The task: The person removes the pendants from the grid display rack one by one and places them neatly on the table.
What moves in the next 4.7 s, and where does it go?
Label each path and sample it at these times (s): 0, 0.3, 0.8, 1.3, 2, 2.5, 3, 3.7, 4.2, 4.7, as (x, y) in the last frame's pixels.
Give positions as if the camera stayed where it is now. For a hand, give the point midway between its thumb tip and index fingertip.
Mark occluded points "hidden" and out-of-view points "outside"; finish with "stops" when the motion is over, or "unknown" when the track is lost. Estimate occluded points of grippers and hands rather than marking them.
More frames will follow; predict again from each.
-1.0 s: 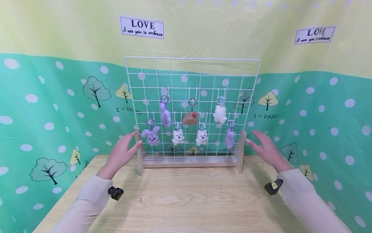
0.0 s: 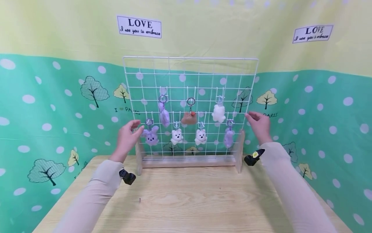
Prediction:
purple plush bunny keychain: (151, 137) (151, 137) (151, 137) (152, 136) (152, 136) (152, 136) (155, 142) (173, 165) (182, 180) (186, 185)
left hand: (139, 124) (139, 125) (142, 124) (142, 122) (143, 122) (142, 120) (146, 125) (166, 150) (176, 166) (179, 172)

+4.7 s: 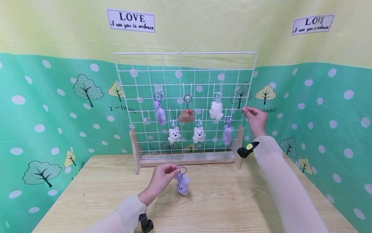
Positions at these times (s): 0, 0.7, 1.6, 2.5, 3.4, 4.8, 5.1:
purple plush bunny keychain: (183, 185) (185, 179) stops
purple plush bunny keychain: (160, 115) (160, 115) (160, 115) (160, 115) (161, 115) (158, 141) (161, 153)
left hand: (177, 172) (179, 165) (177, 164) (149, 107) (153, 96) (152, 120) (152, 135)

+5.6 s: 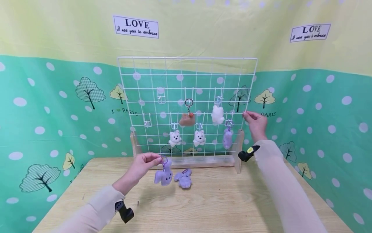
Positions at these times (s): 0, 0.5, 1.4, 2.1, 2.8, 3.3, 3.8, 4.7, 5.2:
purple plush bunny keychain: (164, 176) (169, 188) (168, 181) stops
left hand: (159, 161) (163, 173) (164, 166) (165, 167) (207, 145) (223, 132) (225, 124) (228, 125) (224, 127)

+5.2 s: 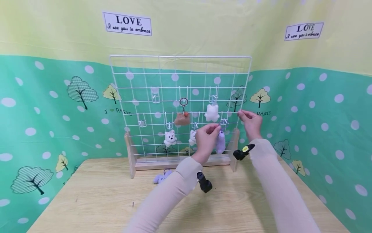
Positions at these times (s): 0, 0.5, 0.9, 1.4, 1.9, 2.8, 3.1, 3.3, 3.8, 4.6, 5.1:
purple plush bunny keychain: (220, 142) (197, 150) (177, 162) (153, 178) (139, 185) (138, 186) (147, 183) stops
left hand: (219, 126) (196, 135) (173, 147) (145, 165) (131, 174) (137, 171) (143, 169) (142, 169) (140, 169) (148, 159) (156, 138)

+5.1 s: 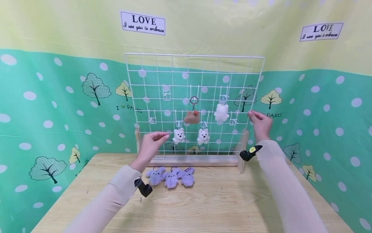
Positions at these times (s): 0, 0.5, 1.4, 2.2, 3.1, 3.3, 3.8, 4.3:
brown plush capybara keychain: (192, 118) (192, 118) (192, 117) (193, 117) (192, 119) (190, 121) (177, 138) (157, 156)
left hand: (166, 136) (179, 118) (189, 99) (189, 99) (189, 100) (186, 103) (171, 121) (151, 140)

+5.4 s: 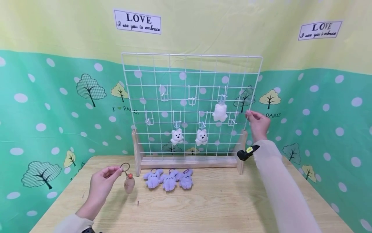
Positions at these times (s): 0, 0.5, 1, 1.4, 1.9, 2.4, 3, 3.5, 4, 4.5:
brown plush capybara keychain: (129, 184) (127, 189) (135, 187) (136, 184) (137, 183) (137, 183) hidden hidden hidden hidden
left hand: (118, 169) (117, 175) (126, 174) (130, 171) (133, 171) (142, 160) (166, 135) (173, 126) stops

